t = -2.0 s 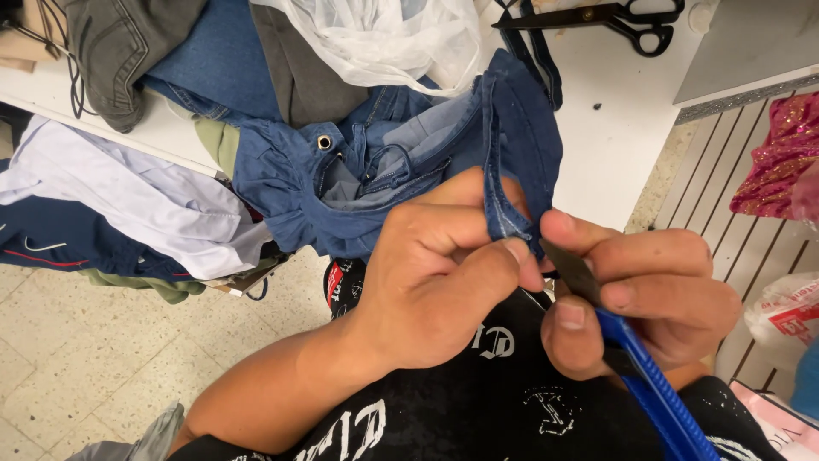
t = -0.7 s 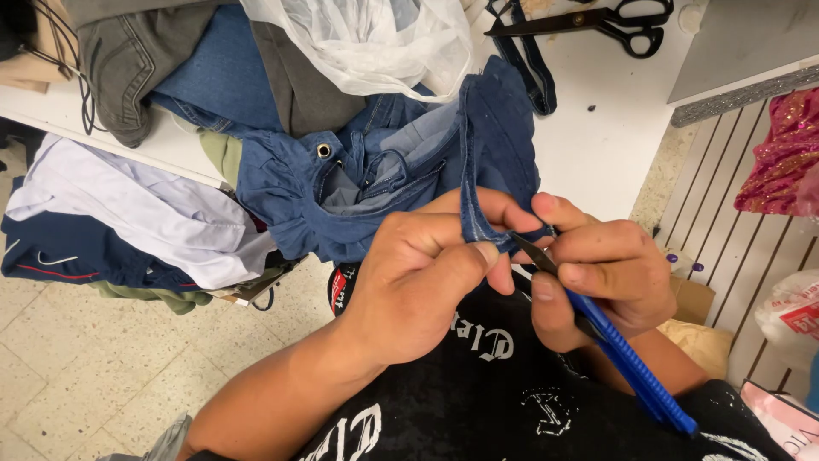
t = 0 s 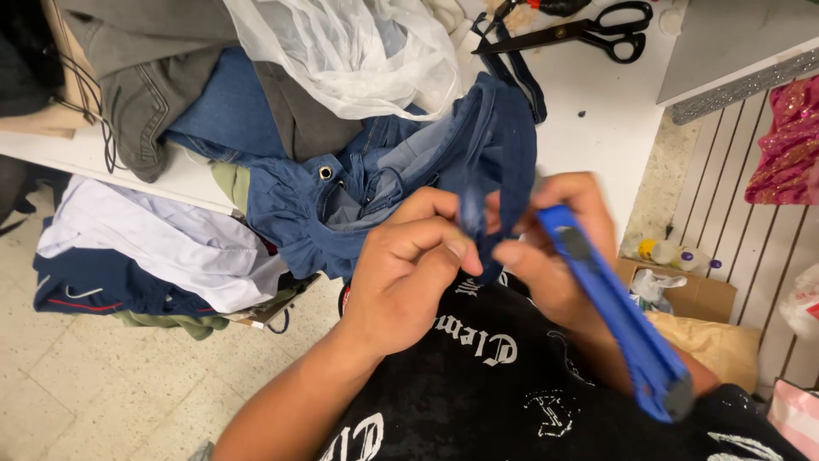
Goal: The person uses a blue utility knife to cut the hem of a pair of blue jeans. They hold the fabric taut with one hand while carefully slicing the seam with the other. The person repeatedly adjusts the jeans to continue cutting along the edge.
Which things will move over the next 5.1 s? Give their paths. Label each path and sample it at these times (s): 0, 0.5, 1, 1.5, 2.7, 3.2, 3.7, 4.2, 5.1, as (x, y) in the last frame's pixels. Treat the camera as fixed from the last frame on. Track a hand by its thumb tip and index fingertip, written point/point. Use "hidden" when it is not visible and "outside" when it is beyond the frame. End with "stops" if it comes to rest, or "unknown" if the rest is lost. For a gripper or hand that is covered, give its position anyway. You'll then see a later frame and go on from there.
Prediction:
blue utility knife: (614, 307) (623, 286) (591, 316) (592, 297) (576, 318) (597, 317) (588, 321) (606, 328) (604, 249)
blue denim jeans: (390, 182) (388, 192) (383, 191) (374, 187) (364, 182) (369, 183) (365, 186) (365, 186) (379, 187)
left hand: (462, 247)/(481, 271) (479, 278)/(471, 276) (449, 247)/(453, 262) (464, 225)/(472, 235) (473, 235)/(485, 247) (481, 249)/(495, 255) (479, 250)/(493, 261) (473, 270)/(501, 272) (448, 268)/(460, 230)
right hand: (498, 255)/(537, 204) (486, 233)/(508, 207) (478, 246)/(494, 214) (481, 226)/(500, 192) (512, 257)/(532, 250) (533, 273)/(547, 262) (522, 270)/(541, 263) (538, 285)/(550, 274) (495, 257)/(496, 248)

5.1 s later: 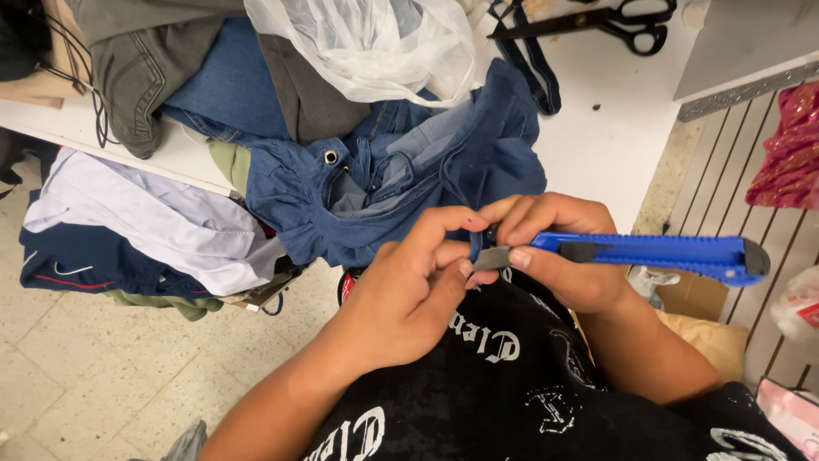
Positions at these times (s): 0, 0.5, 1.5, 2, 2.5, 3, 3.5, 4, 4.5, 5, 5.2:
blue utility knife: (630, 252) (636, 265) (604, 270) (592, 272) (579, 284) (592, 294) (596, 297) (595, 319) (595, 320) (618, 338) (613, 334)
left hand: (464, 265)/(477, 226) (472, 281)/(472, 257) (476, 282)/(492, 247) (470, 279)/(483, 276) (470, 277)/(470, 223) (479, 283)/(460, 246) (481, 279)/(482, 229) (477, 278)/(496, 232) (482, 289)/(505, 234) (489, 299)/(514, 238) (492, 300)/(515, 235)
right hand: (513, 255)/(514, 246) (514, 250)/(521, 243) (506, 254)/(510, 247) (493, 267)/(499, 260) (494, 265)/(500, 253) (508, 264)/(516, 252) (505, 266)/(516, 256) (513, 271)/(526, 265) (525, 277)/(537, 271) (531, 292)/(542, 288) (527, 288)/(539, 281)

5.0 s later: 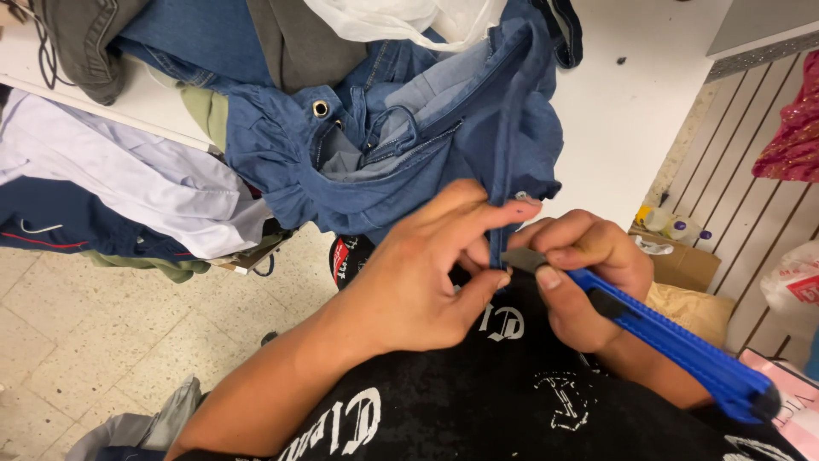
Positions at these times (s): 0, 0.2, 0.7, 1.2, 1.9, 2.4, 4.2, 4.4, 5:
blue utility knife: (644, 324) (639, 320) (658, 330) (648, 326) (632, 290) (627, 252) hidden (594, 301) (697, 429)
blue denim jeans: (399, 133) (399, 132) (401, 134) (399, 131) (398, 133) (398, 136) (373, 144) (416, 195) (416, 228)
left hand: (500, 276)/(534, 208) (503, 277)/(536, 205) (500, 282)/(541, 212) (500, 277)/(535, 201) (472, 263)/(515, 186) (476, 218)/(472, 214) (407, 131)/(420, 122) (460, 138)/(442, 186) (479, 161)/(501, 160)
right hand: (546, 269)/(559, 266) (542, 264)/(556, 257) (552, 280)/(559, 275) (542, 278)/(555, 271) (501, 240)/(538, 219) (485, 210)/(515, 206) (493, 213)/(500, 202) (536, 279)/(555, 279) (622, 349)/(647, 351)

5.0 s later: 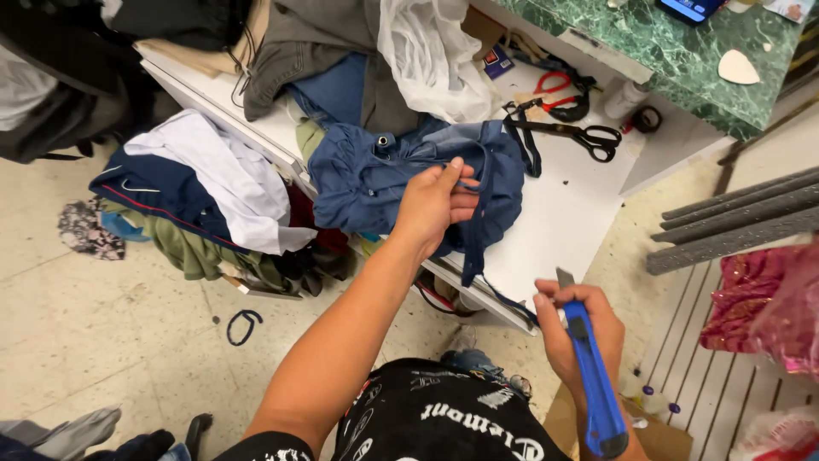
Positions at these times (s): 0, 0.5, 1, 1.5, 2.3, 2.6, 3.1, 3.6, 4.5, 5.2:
blue utility knife: (589, 365) (586, 235) (528, 242) (545, 180) (540, 193) (543, 201) (535, 236) (542, 240) (554, 241) (554, 221)
blue denim jeans: (416, 186) (448, 181) (423, 151) (411, 148) (409, 144) (409, 147) stops
left hand: (460, 159)/(473, 174) (509, 253)/(503, 261) (462, 168)/(466, 167) (455, 161)/(463, 168) (461, 172)/(466, 182) (461, 179)/(465, 192) (455, 195)/(461, 212) (455, 200)/(461, 219) (465, 197)/(473, 212) (467, 199)/(467, 193)
right hand: (537, 295)/(552, 296) (511, 215)/(528, 208) (468, 210)/(485, 197) (479, 152)/(472, 158) (488, 171)/(497, 171) (487, 180)/(493, 181) (476, 211)/(483, 208) (479, 216)/(484, 214) (497, 220)/(502, 217) (489, 209)/(493, 204)

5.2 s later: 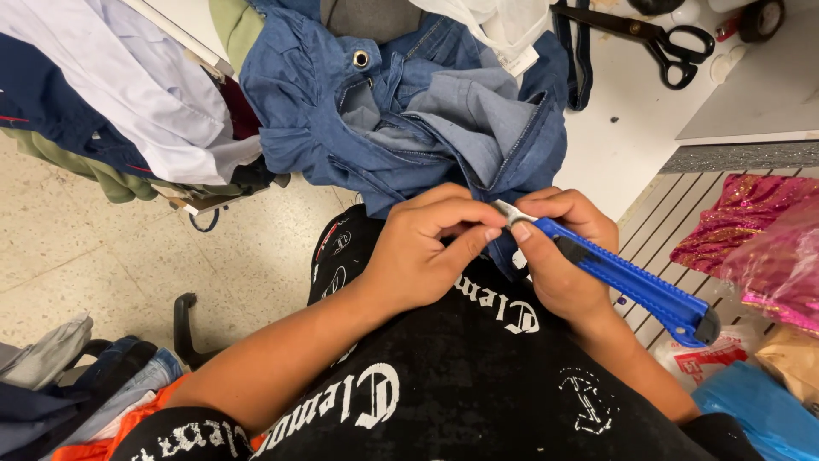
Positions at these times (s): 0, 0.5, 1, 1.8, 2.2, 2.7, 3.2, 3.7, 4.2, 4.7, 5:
blue utility knife: (612, 271) (611, 278) (618, 307) (629, 294) (634, 278) (637, 275) (647, 310) (651, 302) (652, 310) (653, 289) (641, 251)
left hand: (493, 223)/(494, 213) (499, 227)/(517, 167) (496, 242)/(524, 177) (496, 257)/(533, 175) (503, 248)/(518, 191) (513, 234)/(526, 190) (499, 255)/(531, 177) (503, 259)/(545, 171) (501, 261)/(547, 165) (498, 246)/(540, 154) (503, 210)/(512, 189)
right hand: (519, 225)/(524, 212) (529, 222)/(542, 211) (536, 242)/(547, 237) (538, 251)/(549, 242) (545, 244)/(551, 234) (540, 234)/(552, 217) (542, 245)/(554, 235) (564, 242)/(571, 230) (548, 261)/(556, 247) (538, 244)/(545, 234) (540, 212)/(543, 202)

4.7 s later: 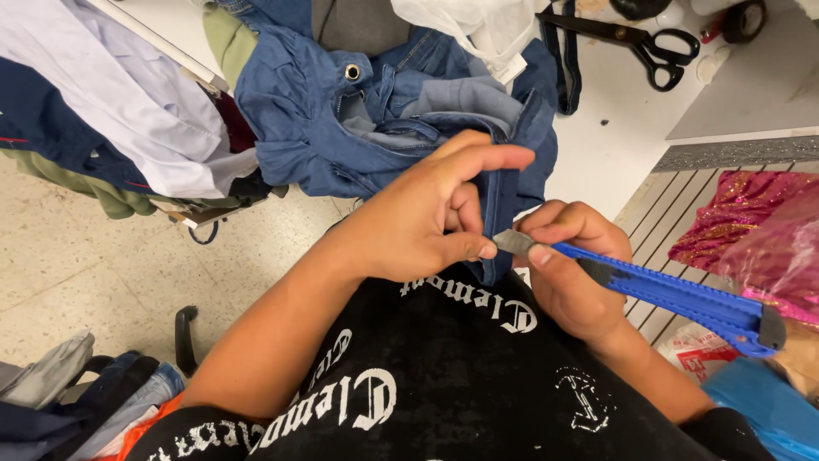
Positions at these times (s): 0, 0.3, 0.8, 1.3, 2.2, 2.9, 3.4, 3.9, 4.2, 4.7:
blue utility knife: (646, 289) (634, 253) (636, 267) (636, 277) (637, 275) (646, 272) (642, 273) (661, 285) (668, 293) (651, 282)
left hand: (494, 251)/(531, 161) (498, 217)/(506, 196) (502, 234)/(533, 160) (508, 227)/(532, 165) (520, 234)/(550, 146) (522, 226)/(549, 134) (525, 238)/(553, 143) (527, 255)/(565, 163) (526, 261)/(568, 166) (510, 255)/(550, 171)
right hand: (533, 249)/(540, 239) (535, 217)/(537, 207) (547, 208)/(558, 194) (548, 218)/(563, 205) (566, 213)/(577, 205) (571, 211)/(581, 206) (566, 213)/(576, 203) (570, 230)/(583, 222) (566, 243)/(579, 236) (548, 215)/(566, 213)

